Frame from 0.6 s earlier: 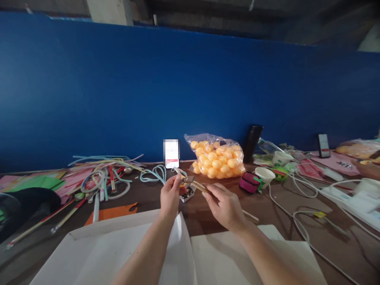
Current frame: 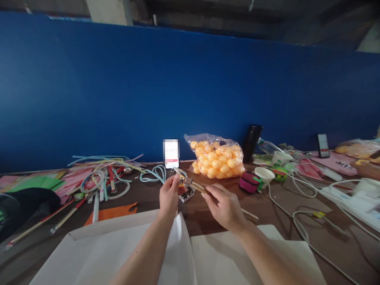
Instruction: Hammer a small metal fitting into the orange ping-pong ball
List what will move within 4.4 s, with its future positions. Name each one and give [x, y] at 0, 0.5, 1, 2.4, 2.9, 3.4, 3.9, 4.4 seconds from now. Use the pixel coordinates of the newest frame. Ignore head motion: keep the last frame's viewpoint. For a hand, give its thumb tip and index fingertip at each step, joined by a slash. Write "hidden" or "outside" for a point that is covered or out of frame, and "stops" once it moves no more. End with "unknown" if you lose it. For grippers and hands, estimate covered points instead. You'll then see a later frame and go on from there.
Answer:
small hammer with wooden handle: [216, 196] [214, 198] [215, 198] [217, 196] [227, 192] [243, 205] [238, 212] [238, 212]
right hand: [207, 194]/[202, 186] [206, 195]/[200, 187] [206, 195]/[200, 187] [209, 193]/[204, 185] [216, 187]/[213, 179] [225, 201]/[221, 196] [206, 193]/[203, 192] [184, 192]/[183, 194]

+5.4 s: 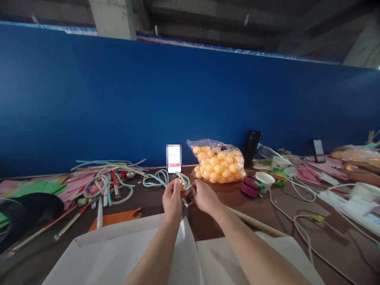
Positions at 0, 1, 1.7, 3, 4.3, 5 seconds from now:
orange ping-pong ball with metal studs: [182, 184] [185, 183] [189, 186] stops
left hand: [178, 180]/[181, 181] [181, 178]/[186, 178] [185, 179]/[190, 183] [188, 181]/[191, 184] stops
right hand: [192, 189]/[191, 190] [198, 184]/[199, 186] [195, 188]/[195, 187] [196, 188]/[197, 189] stops

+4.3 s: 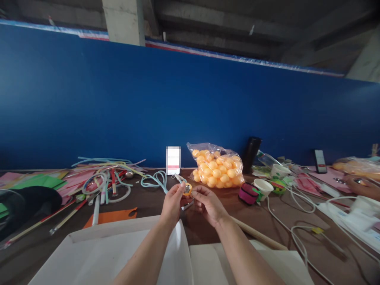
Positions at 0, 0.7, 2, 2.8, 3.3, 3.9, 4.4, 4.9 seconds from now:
small hammer with wooden handle: [238, 224] [238, 224] hidden [242, 217] [227, 205] stops
right hand: [193, 191]/[194, 194] [192, 192]/[194, 194] [199, 195]/[198, 196] [225, 212]/[218, 205] [213, 203]/[208, 192] stops

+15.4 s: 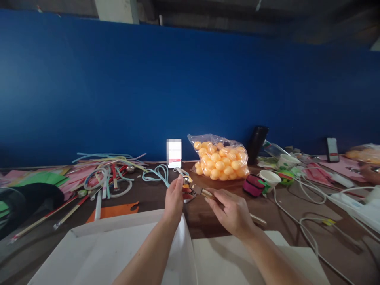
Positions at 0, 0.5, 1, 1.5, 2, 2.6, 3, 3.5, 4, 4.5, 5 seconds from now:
right hand: [210, 199]/[205, 191] [212, 199]/[207, 191] [211, 199]/[206, 190] [211, 199]/[205, 191] [211, 199]/[206, 190] [211, 198]/[206, 190] [211, 199]/[207, 190] [211, 199]/[206, 190] [211, 199]/[205, 191] [211, 199]/[205, 191] [211, 205]/[205, 199]

